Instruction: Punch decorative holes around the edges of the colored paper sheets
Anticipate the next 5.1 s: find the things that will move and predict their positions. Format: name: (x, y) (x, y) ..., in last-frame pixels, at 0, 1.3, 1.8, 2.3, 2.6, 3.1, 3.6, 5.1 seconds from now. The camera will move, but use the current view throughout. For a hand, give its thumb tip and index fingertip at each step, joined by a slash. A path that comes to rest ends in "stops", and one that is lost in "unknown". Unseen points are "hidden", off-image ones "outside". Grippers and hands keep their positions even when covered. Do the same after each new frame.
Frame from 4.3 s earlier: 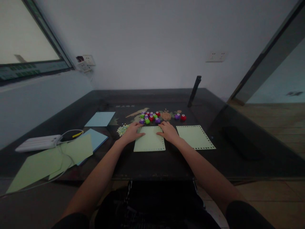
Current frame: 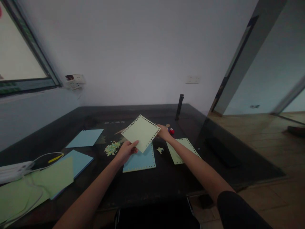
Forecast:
light green paper sheet with punched edges: (141, 133) (148, 128) (148, 127) (148, 128) (150, 129) stops
left hand: (140, 141)/(138, 144) (152, 141)/(151, 138) (152, 141)/(150, 136) (153, 141)/(150, 136) (154, 142)/(152, 138) (155, 144)/(154, 140) (155, 144)/(154, 142) (155, 144)/(154, 144)

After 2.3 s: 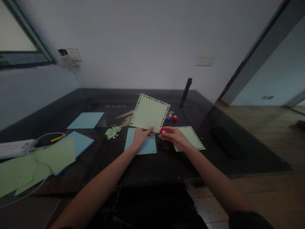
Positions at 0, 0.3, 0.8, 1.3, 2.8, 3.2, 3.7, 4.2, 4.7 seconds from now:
light green paper sheet with punched edges: (151, 113) (153, 114) (154, 115) stops
left hand: (155, 128)/(152, 122) (156, 129)/(154, 124) (157, 130)/(156, 126) (157, 130)/(156, 128) (157, 131)/(156, 130) (157, 131)/(156, 130) (157, 131)/(157, 131) (157, 131)/(158, 132) (157, 130)/(158, 134)

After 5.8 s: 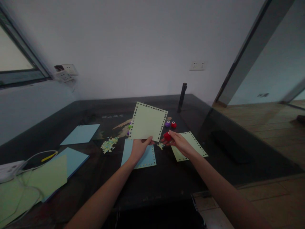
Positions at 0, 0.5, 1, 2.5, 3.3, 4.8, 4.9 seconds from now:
light green paper sheet with punched edges: (148, 122) (149, 122) (148, 121) (149, 123) (149, 123) (152, 125) (154, 126)
red craft hole punch: (167, 137) (169, 136) (164, 138) (170, 130) (169, 126) hidden hidden
left hand: (152, 137)/(153, 141) (152, 138)/(153, 141) (152, 137)/(152, 140) (151, 138)/(151, 141) (150, 138)/(150, 144) (152, 141)/(152, 147) (152, 141)/(152, 148)
right hand: (168, 130)/(164, 137) (170, 129)/(164, 139) (166, 131)/(160, 136) (167, 133)/(167, 128) (166, 129)/(166, 126) (170, 124)/(169, 120) (171, 120)/(169, 118)

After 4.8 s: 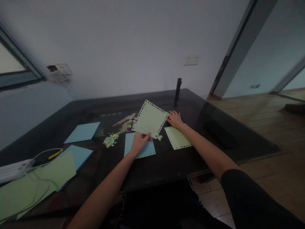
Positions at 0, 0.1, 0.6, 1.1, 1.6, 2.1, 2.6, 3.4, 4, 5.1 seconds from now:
light green paper sheet with punched edges: (150, 120) (151, 120) (156, 121) (173, 120) (183, 131) (182, 135) stops
left hand: (151, 133)/(151, 139) (151, 133)/(151, 140) (151, 133)/(150, 136) (161, 127)/(157, 119) (173, 138)/(174, 138) (172, 141)/(173, 140) (173, 142)/(174, 140) (173, 142)/(174, 140) (159, 137)/(162, 136) (136, 139)/(135, 132)
right hand: (166, 118)/(166, 114) (167, 114)/(166, 113) (167, 119)/(168, 119) (185, 121)/(185, 119) (194, 131)/(194, 127) (193, 134)/(192, 132) (193, 134)/(192, 133) (192, 135)/(192, 134) (190, 129)/(189, 129) (146, 138)/(147, 130)

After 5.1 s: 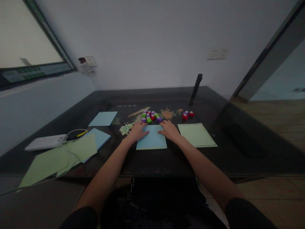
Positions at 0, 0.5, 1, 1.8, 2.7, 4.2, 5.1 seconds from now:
light blue paper sheet with punched edges: (152, 137) (152, 137) (152, 136) (157, 125) (157, 119) (178, 113) (182, 110)
left hand: (149, 131)/(148, 125) (148, 132)/(148, 125) (148, 131)/(148, 125) (149, 124)/(149, 121) (149, 123)/(148, 123) (142, 122)/(142, 118) (147, 119)/(143, 116)
right hand: (159, 132)/(160, 124) (159, 132)/(159, 125) (161, 128)/(160, 124) (165, 121)/(165, 117) (163, 126)/(162, 125) (179, 122)/(179, 121) (181, 121)/(181, 120)

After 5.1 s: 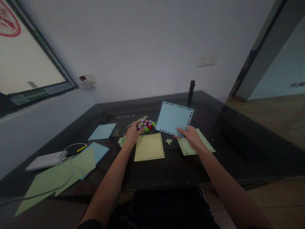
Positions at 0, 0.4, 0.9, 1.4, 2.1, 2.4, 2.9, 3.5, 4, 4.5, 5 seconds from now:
purple craft hole punch: (139, 127) (151, 130) (156, 130) stops
left hand: (143, 129)/(140, 126) (154, 130)/(156, 127) (157, 130)/(158, 129) stops

